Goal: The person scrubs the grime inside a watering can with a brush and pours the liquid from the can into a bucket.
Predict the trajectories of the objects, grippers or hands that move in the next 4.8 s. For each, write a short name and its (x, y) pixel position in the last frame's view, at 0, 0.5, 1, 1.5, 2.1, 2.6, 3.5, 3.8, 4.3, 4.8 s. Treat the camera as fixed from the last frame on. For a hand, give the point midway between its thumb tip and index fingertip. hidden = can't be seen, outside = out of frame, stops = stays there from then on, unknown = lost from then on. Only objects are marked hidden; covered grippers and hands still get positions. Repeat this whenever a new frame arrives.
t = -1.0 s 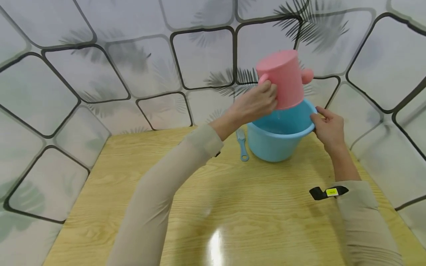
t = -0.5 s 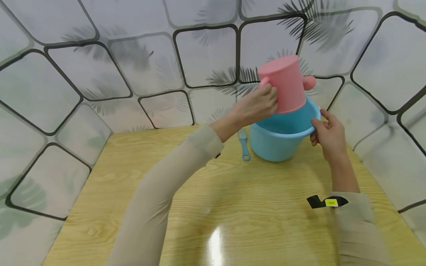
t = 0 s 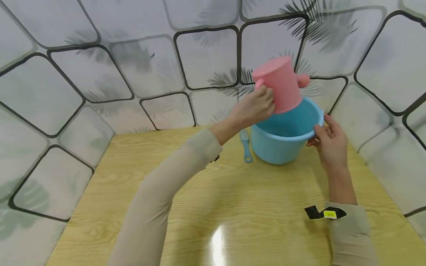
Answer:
pink watering can: (279, 86) (282, 93) (284, 90) (284, 89) (274, 92) (256, 87) (237, 92) (234, 92) (225, 101) (216, 115)
left hand: (265, 102) (265, 103) (267, 103) (266, 102) (261, 109) (252, 105) (238, 107) (235, 107) (226, 116) (213, 129)

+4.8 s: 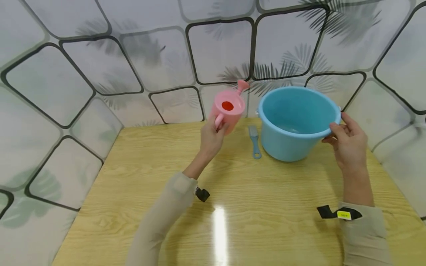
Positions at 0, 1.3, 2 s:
pink watering can: (228, 112) (175, 135) hidden
left hand: (224, 126) (176, 144) unknown
right hand: (334, 118) (322, 119) unknown

